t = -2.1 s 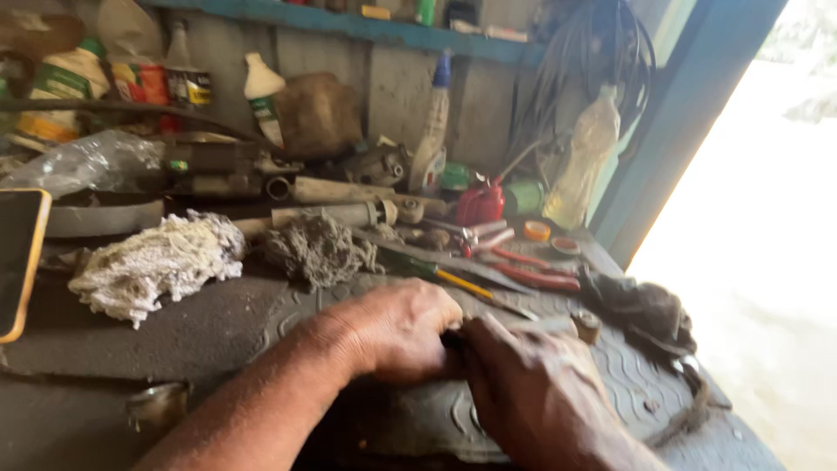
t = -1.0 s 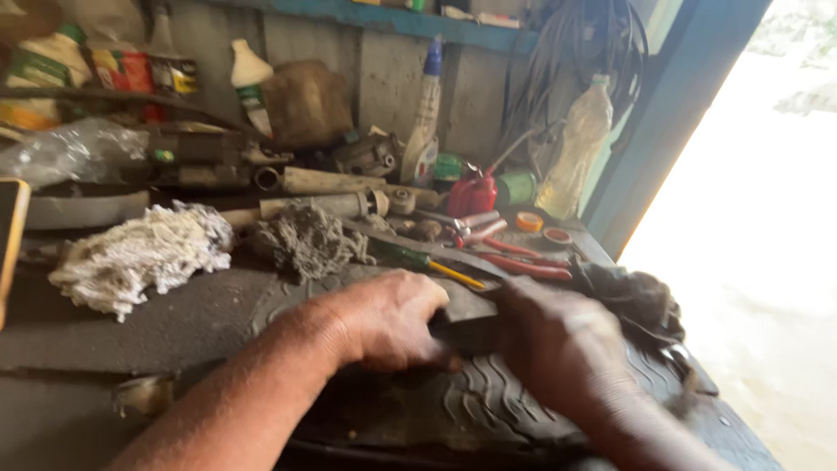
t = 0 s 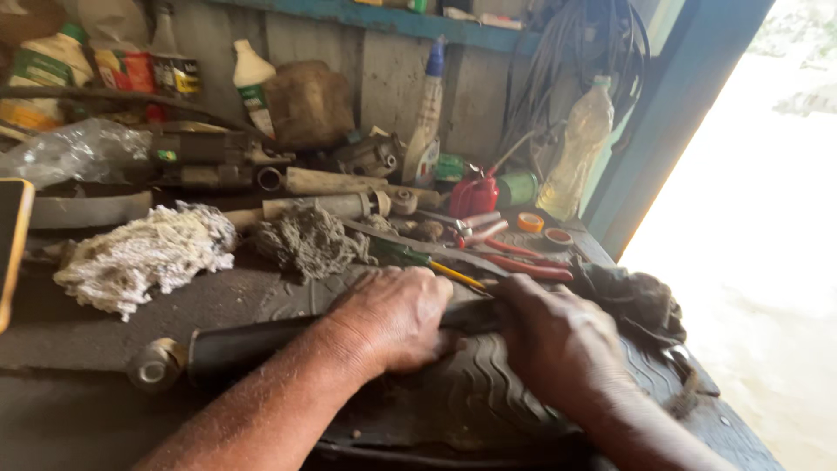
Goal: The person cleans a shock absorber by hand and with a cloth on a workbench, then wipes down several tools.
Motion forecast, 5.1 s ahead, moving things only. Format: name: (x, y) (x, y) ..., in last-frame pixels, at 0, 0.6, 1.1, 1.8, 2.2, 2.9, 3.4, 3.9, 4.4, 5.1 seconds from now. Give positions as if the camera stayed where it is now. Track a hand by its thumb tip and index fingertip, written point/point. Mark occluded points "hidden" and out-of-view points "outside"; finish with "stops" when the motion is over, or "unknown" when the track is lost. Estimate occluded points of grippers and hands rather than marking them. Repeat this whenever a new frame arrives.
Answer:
shock absorber with black sleeve: (451, 318) (458, 326) (457, 328) (458, 331) (457, 331) (462, 335) (461, 337) (460, 336) (454, 334) (448, 335)
left hand: (448, 336)/(438, 313) (464, 372)/(435, 328) (459, 374)/(434, 325) (465, 375)/(439, 330) (465, 373)/(435, 330) (473, 368)/(451, 335) (470, 363)/(442, 323) (465, 378)/(446, 328) (467, 369)/(441, 330) (461, 375)/(456, 327)
right hand: (506, 313)/(501, 293) (556, 295)/(556, 292) (557, 296)/(549, 286) (511, 326)/(499, 302) (564, 297)/(567, 291) (540, 309)/(536, 294) (558, 305)/(552, 291) (563, 299)/(554, 284) (556, 304)/(550, 291) (491, 335)/(486, 314)

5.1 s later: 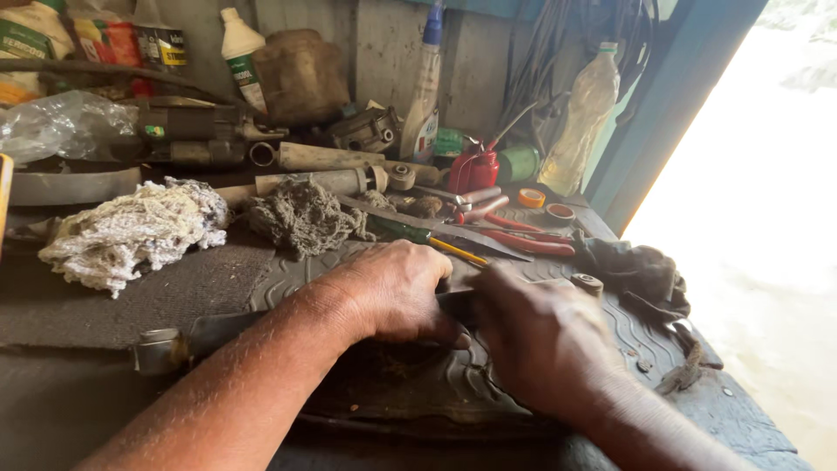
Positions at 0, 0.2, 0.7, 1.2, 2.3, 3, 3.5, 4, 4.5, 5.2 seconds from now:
shock absorber with black sleeve: (447, 306) (452, 307) (398, 313) (462, 305) (457, 302) (390, 314) (456, 303) (450, 302) (400, 310) (469, 299)
left hand: (461, 346)/(456, 298) (461, 347)/(444, 303) (465, 346)/(451, 297) (475, 335)/(455, 300) (466, 343)/(437, 297) (464, 345)/(447, 299) (465, 346)/(442, 298) (463, 344)/(447, 294) (452, 343)/(433, 298) (470, 313)/(462, 292)
right hand: (491, 305)/(487, 285) (521, 282)/(522, 277) (484, 305)/(484, 287) (543, 278)/(539, 262) (515, 290)/(514, 283) (485, 310)/(482, 296) (561, 276)/(563, 269) (509, 287)/(504, 272) (488, 304)/(481, 279) (530, 279)/(525, 267)

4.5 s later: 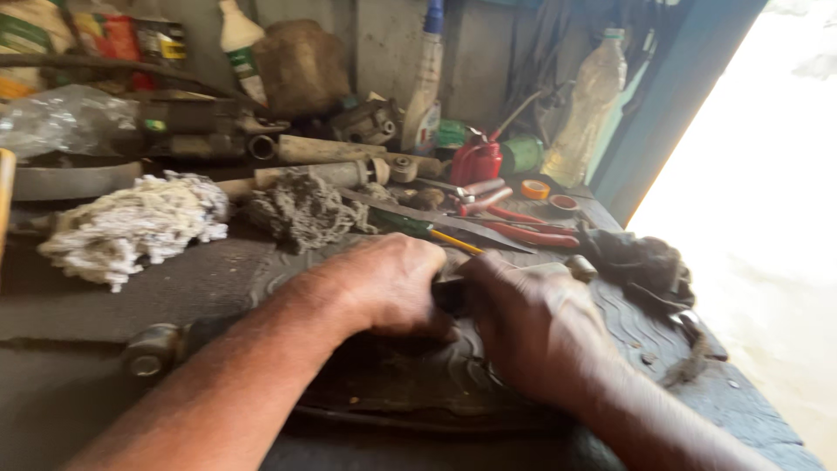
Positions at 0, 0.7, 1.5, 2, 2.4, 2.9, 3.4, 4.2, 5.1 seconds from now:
shock absorber with black sleeve: (392, 309) (463, 296) (438, 298) (436, 297) (433, 297) (421, 299) (428, 301) (436, 297) (418, 294)
left hand: (446, 342)/(426, 296) (463, 310)/(455, 289) (445, 345)/(427, 293) (437, 351)/(427, 294) (437, 351)/(427, 296) (435, 353)/(423, 297) (432, 355)/(431, 282) (440, 340)/(422, 286) (442, 308)/(424, 296)
right hand: (481, 301)/(474, 275) (524, 274)/(519, 262) (566, 255)/(562, 253) (563, 256)/(557, 254) (503, 300)/(501, 284) (459, 322)/(455, 297) (465, 316)/(452, 289) (518, 272)/(521, 259) (476, 305)/(465, 280)

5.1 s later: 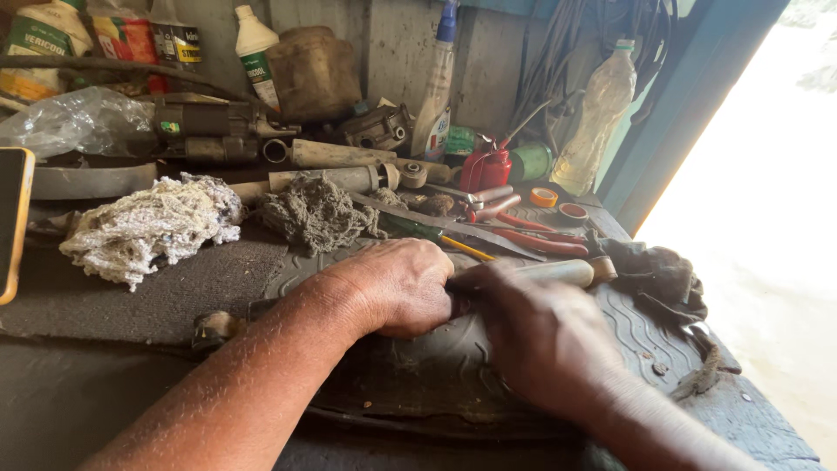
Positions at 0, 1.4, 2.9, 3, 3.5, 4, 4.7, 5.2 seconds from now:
shock absorber with black sleeve: (432, 296) (466, 301) (458, 292) (456, 293) (452, 293) (455, 296) (437, 293) (400, 321)
reddish-brown sandpaper piece: (459, 290) hidden hidden hidden hidden hidden (460, 287) (677, 229)
left hand: (455, 309)/(436, 298) (465, 320)/(438, 307) (459, 332)/(444, 278) (458, 329)/(442, 283) (463, 320)/(438, 296) (463, 321)/(438, 298) (455, 309)/(441, 294) (471, 216)/(446, 185)
right hand: (489, 307)/(478, 282) (544, 278)/(544, 272) (567, 271)/(560, 255) (531, 295)/(523, 275) (540, 289)/(540, 277) (561, 278)/(553, 270) (500, 321)/(472, 291) (680, 248)/(662, 230)

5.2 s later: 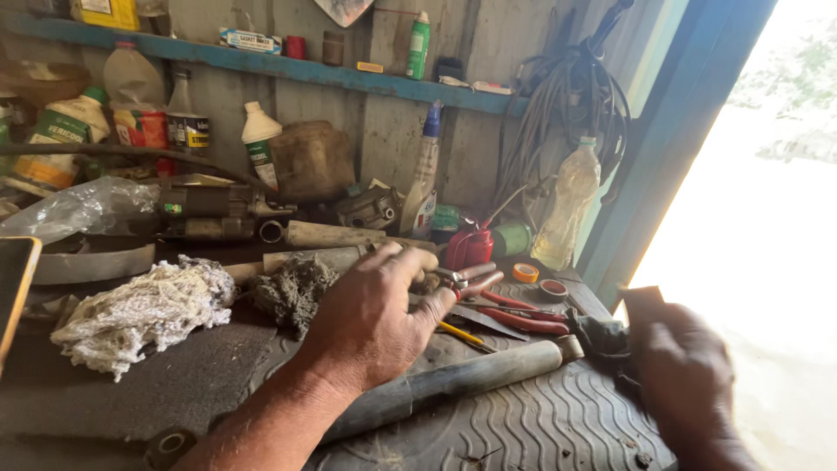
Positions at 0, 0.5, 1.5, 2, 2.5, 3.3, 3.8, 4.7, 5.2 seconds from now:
shock absorber with black sleeve: (386, 403) (386, 403) (425, 377) (416, 372) (408, 368) (411, 384) (411, 390) (421, 373) (417, 381)
reddish-brown sandpaper piece: (642, 305) (611, 283) (506, 392) (434, 466) stops
dark wiping cloth: (604, 340) (604, 340) (604, 340) (614, 296) (477, 338) (548, 337) (547, 349) (474, 350) (462, 377)
left hand: (454, 292)/(431, 261) (494, 375)/(482, 281) (432, 419)/(418, 371) (411, 414)/(403, 373) (409, 412)/(407, 367) (401, 430)/(394, 374) (409, 424)/(397, 383) (412, 406)/(412, 356) (421, 434)/(410, 375)
right hand: (651, 318)/(634, 299) (615, 309)/(596, 292) (518, 373)/(508, 352) (615, 299)/(593, 289) (499, 356)/(492, 335) (557, 345)/(538, 327) (554, 356)/(541, 334) (465, 390)/(440, 359) (459, 404)/(438, 368)

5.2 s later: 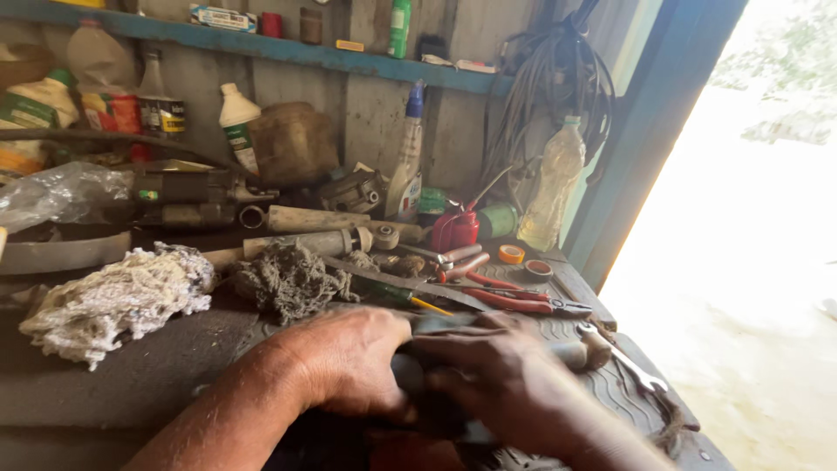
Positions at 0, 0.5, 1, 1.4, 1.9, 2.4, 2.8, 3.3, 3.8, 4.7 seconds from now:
shock absorber with black sleeve: (405, 366) (408, 364) (408, 362) (395, 364) (337, 367) (439, 206) (333, 199) (400, 284) stops
dark wiping cloth: (442, 360) (579, 387) (585, 376) (455, 369) (538, 328) (726, 286) (638, 291) (566, 306) (490, 310) (481, 316)
left hand: (411, 418)/(400, 361) (401, 401)/(393, 349) (396, 398)/(388, 355) (388, 412)/(389, 361) (444, 379)/(443, 349) (444, 236)/(427, 195) (416, 217)/(418, 211) (435, 266)/(448, 278) (311, 209)/(327, 238) (316, 213)/(323, 234)
right hand: (449, 389)/(427, 354) (554, 353)/(541, 329) (580, 344)/(568, 330) (482, 377)/(456, 352) (560, 306)/(567, 316) (659, 262)/(640, 262) (660, 279)/(637, 272) (575, 280)/(546, 282) (473, 348)/(474, 277) (470, 356)/(478, 286)

